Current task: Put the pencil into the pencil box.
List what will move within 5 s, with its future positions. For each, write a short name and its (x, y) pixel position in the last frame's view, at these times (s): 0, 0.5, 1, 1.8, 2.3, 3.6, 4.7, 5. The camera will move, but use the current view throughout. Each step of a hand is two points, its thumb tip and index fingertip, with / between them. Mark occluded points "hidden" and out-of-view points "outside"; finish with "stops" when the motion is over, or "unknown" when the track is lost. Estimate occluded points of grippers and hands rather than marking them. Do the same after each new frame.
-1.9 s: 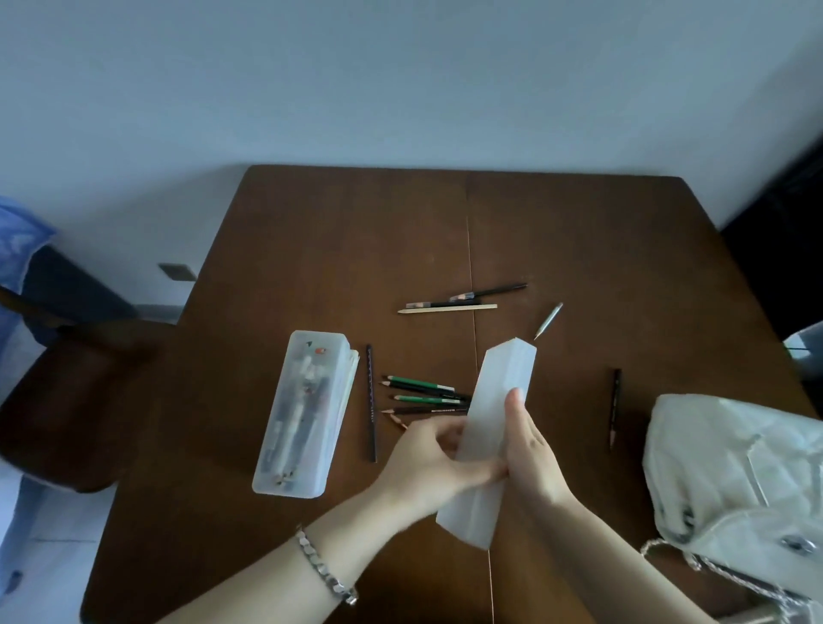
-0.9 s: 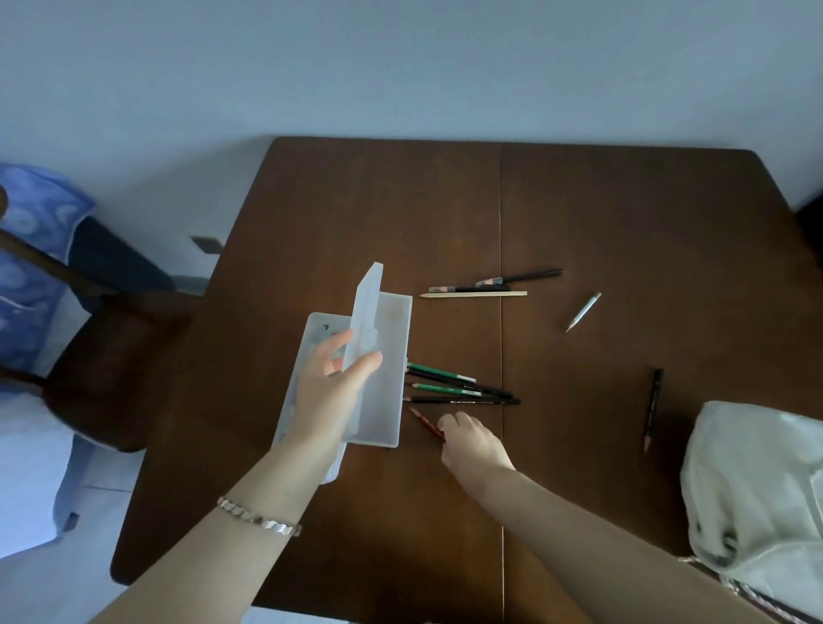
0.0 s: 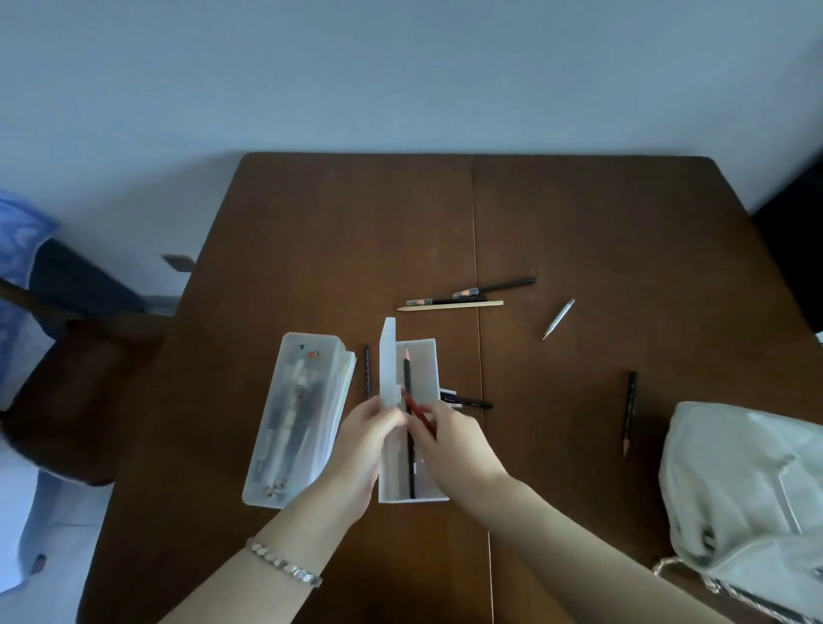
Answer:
slim frosted pencil box: (411, 418) (382, 400) (387, 416) (410, 424) (316, 367) (457, 423) (495, 386) (489, 361)
red pencil: (420, 416) (375, 402) (378, 431) (409, 456) (331, 374) (474, 452) (512, 387) (506, 361)
black pencil: (409, 427) hidden hidden hidden (326, 375) (456, 424) (486, 398) (482, 378)
bunch of green and black pencils: (465, 401) (427, 403) (480, 433) (410, 408) (334, 363) (478, 409) (512, 378) (506, 352)
green pencil with white end: (447, 391) (447, 391) (447, 391) (412, 420) (395, 434) (510, 418) (499, 359) hidden
thin dark blue pencil: (368, 373) (368, 373) (368, 373) (368, 373) (368, 373) (490, 411) hidden hidden
short black pencil: (629, 412) (629, 412) (629, 412) (629, 412) (629, 412) (629, 412) (573, 378) (574, 326)
left hand: (404, 415)/(403, 407) (389, 390)/(371, 381) (392, 403)/(370, 401) (422, 416)/(403, 400) (311, 352)/(299, 348) (461, 403)/(435, 381) (495, 361)/(465, 350) (491, 335)/(469, 334)
right hand: (407, 410)/(408, 411) (446, 428)/(442, 403) (502, 447)/(498, 429) (419, 432)/(413, 435) (414, 454)/(413, 436) (470, 385)/(466, 419) (574, 367)/(562, 358) (575, 311)/(583, 309)

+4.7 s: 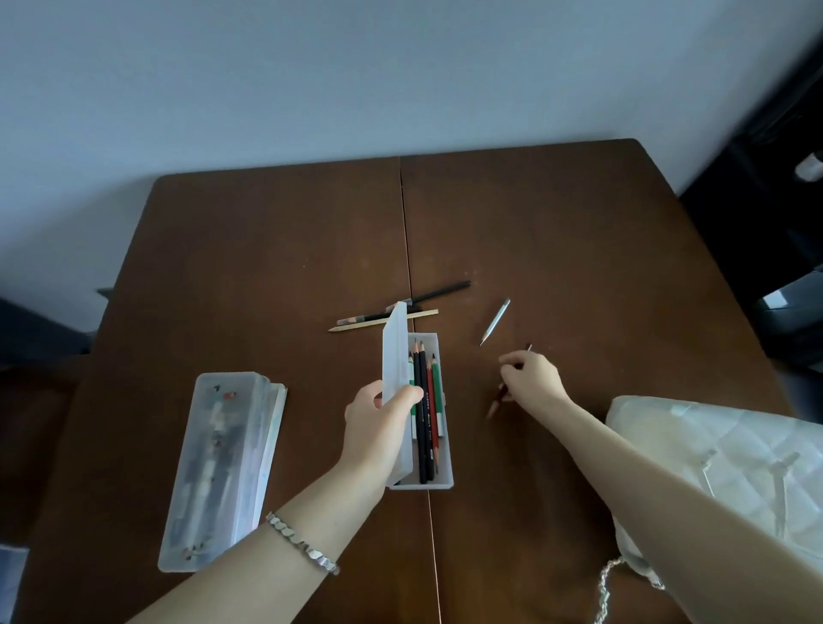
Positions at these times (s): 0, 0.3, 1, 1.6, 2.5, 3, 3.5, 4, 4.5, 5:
slim frosted pencil box: (419, 408) (413, 379) (399, 375) (335, 364) (344, 363) (347, 367) (377, 427) (407, 509) (408, 512) (387, 493)
red pencil: (432, 409) (427, 383) (415, 386) (351, 364) (360, 365) (363, 368) hidden hidden hidden hidden
black pencil: (423, 414) (418, 388) (404, 382) (343, 377) (355, 381) hidden hidden hidden hidden hidden
bunch of green and black pencils: (437, 396) (431, 368) (388, 358) (353, 351) (361, 351) (367, 352) hidden hidden hidden hidden
green pencil with white end: (411, 383) hidden hidden (326, 336) hidden hidden hidden hidden hidden hidden
short black pencil: (509, 382) (506, 327) (435, 370) hidden hidden hidden hidden hidden hidden hidden
small silver pen: (495, 322) (495, 322) (423, 353) (339, 340) (348, 343) (356, 346) hidden hidden hidden hidden
natural wood pencil: (383, 320) (383, 320) (383, 320) (367, 319) (335, 353) (349, 369) (379, 426) (410, 551) (412, 561) hidden
black pencil with clear cap: (374, 316) (374, 316) (374, 316) (361, 313) (345, 345) (335, 366) (363, 425) hidden hidden hidden
black pencil with clear cap: (431, 295) (431, 295) (431, 295) (431, 295) (431, 295) (416, 320) (403, 425) hidden hidden hidden
left hand: (415, 383)/(389, 371) (410, 354)/(394, 353) (401, 354)/(385, 348) (332, 353)/(309, 345) (336, 349)/(319, 345) (336, 360)/(329, 348) (373, 416)/(366, 389) (402, 482)/(394, 451) (403, 486)/(391, 449) (424, 526)/(354, 453)
right hand: (507, 372)/(498, 363) (504, 314)/(514, 310) (414, 339)/(406, 346) (386, 310)/(363, 300) (368, 318)/(357, 307) (409, 318)/(411, 308) (386, 383)/(395, 347) (394, 448)/(406, 411) (389, 460)/(404, 407) (391, 492)/(387, 489)

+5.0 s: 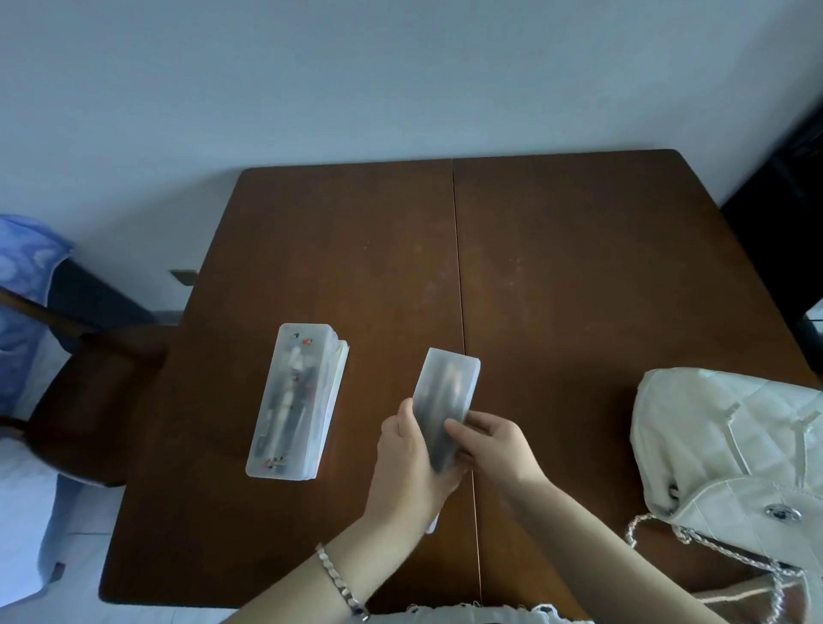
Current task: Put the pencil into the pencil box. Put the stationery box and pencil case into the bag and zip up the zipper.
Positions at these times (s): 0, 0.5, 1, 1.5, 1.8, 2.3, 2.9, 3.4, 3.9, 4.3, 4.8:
slim frosted pencil box: (442, 418) (366, 402) stops
white quilted bag with chain straps: (736, 463) (736, 463) (736, 463) (704, 452) (705, 459) (538, 466) (495, 462) (508, 472) (525, 455) (512, 434) (501, 444)
left hand: (473, 448)/(414, 388) (391, 418)/(360, 374) (472, 414)/(473, 408) (572, 435)/(570, 430) (601, 444)/(606, 433) (540, 410)/(498, 447) (479, 413)/(451, 439) (479, 414)/(450, 456) (471, 422)/(460, 439) (487, 407)/(461, 432) (468, 457)/(473, 451)
right hand: (446, 418)/(440, 421) (437, 424)/(425, 419) (526, 440)/(514, 431) (721, 504)/(741, 469) (711, 493)/(730, 472) (523, 430)/(532, 434) (512, 429)/(513, 438) (507, 473)/(506, 431) (550, 491)/(551, 459) (567, 569)/(577, 565) (514, 410)/(546, 430)

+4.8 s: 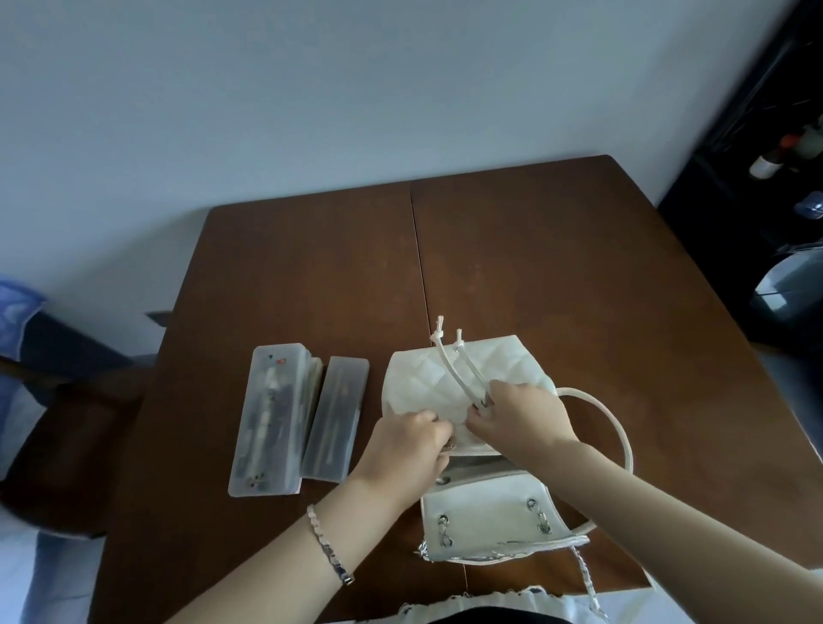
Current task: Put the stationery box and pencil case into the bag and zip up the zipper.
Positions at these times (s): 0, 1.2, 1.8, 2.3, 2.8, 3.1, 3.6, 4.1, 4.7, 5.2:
large clear stationery box with pens: (270, 419) (270, 419) (270, 419) (272, 414) (402, 332) (517, 357) (447, 426) (493, 416) (450, 438) (450, 438)
white quilted bag with chain straps: (473, 437) (492, 427) (488, 444) (486, 437) (490, 444) (514, 471) (503, 454) (499, 457) (493, 447) (494, 451)
left hand: (437, 449)/(441, 444) (453, 350)/(445, 339) (436, 355)/(424, 350) (310, 425)/(237, 403) (424, 347)/(344, 286) (486, 381)/(470, 369) (413, 424)/(430, 374) (399, 446)/(444, 379) (389, 411)/(394, 394) (373, 457)/(320, 431)
right hand: (474, 400)/(501, 412) (493, 424)/(477, 424) (475, 479)/(491, 459) (475, 353)/(463, 349) (457, 297)/(453, 322) (512, 318)/(512, 319) (489, 446)/(456, 404) (452, 427)/(443, 395) (473, 389)/(473, 392) (468, 389)/(454, 390)

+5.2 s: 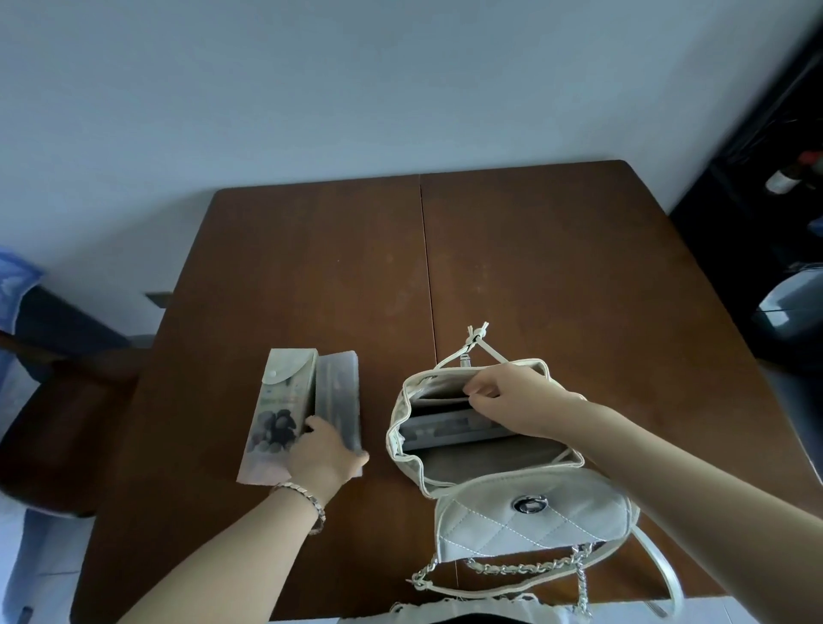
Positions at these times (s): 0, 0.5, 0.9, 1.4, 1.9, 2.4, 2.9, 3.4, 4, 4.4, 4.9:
slim frosted pencil box: (338, 409) (445, 307) (507, 369) (516, 400) (462, 428) (444, 420) (449, 424) (450, 423) (449, 419) hidden hidden
printed pencil case with snap flap: (278, 416) (278, 416) (278, 416) (278, 416) (278, 416) (278, 416) (278, 416) (278, 416) (292, 398) (445, 402) (494, 433)
white quilted bag with chain straps: (499, 457) (507, 479) (504, 490) (509, 482) (518, 481) (513, 472) (514, 478) (511, 476) (503, 470) (515, 479) (522, 481)
left hand: (371, 453)/(319, 423) (475, 390)/(428, 327) (444, 444)/(419, 445) (409, 419)/(433, 388) (405, 435)/(450, 387) (400, 443)/(438, 384) (411, 441)/(449, 384) (408, 433)/(452, 389) (314, 421)/(266, 419) (414, 442)/(423, 334) (472, 462)/(467, 390)
right hand: (474, 391)/(459, 391) (449, 322)/(433, 333) (494, 382)/(499, 356) (487, 433)/(497, 401) (519, 450)/(491, 413) (471, 445)/(461, 404) (451, 425)/(449, 397) (461, 433)/(468, 402) (469, 393)/(462, 415) (524, 345)/(507, 380) (535, 378)/(517, 380)

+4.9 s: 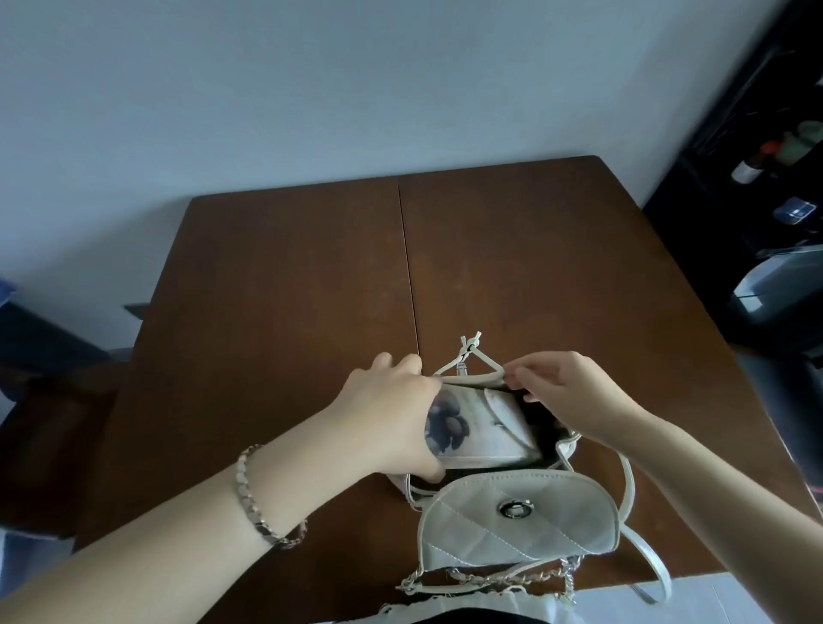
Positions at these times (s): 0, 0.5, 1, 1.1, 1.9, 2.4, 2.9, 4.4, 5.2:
printed pencil case with snap flap: (469, 427) (474, 419) (484, 414) (480, 415) (477, 430) (458, 413) (463, 421) (476, 424) (479, 437)
white quilted bag with chain straps: (502, 473) (502, 458) (509, 456) (505, 458) (504, 465) (494, 462) (494, 469) (499, 469) (506, 482)
left hand: (451, 458)/(446, 386) (433, 463)/(444, 379) (435, 465)/(459, 390) (441, 456)/(448, 391) (480, 444)/(470, 374) (427, 475)/(407, 425) (408, 495)/(387, 499) (414, 466)/(395, 463) (422, 448)/(420, 441)
right hand: (512, 371)/(494, 375) (541, 383)/(526, 379) (545, 382)/(528, 381) (543, 382)/(525, 384) (475, 457)/(457, 386) (473, 407)/(462, 377) (477, 420)/(471, 387) (424, 460)/(420, 376) (429, 428)/(421, 406)

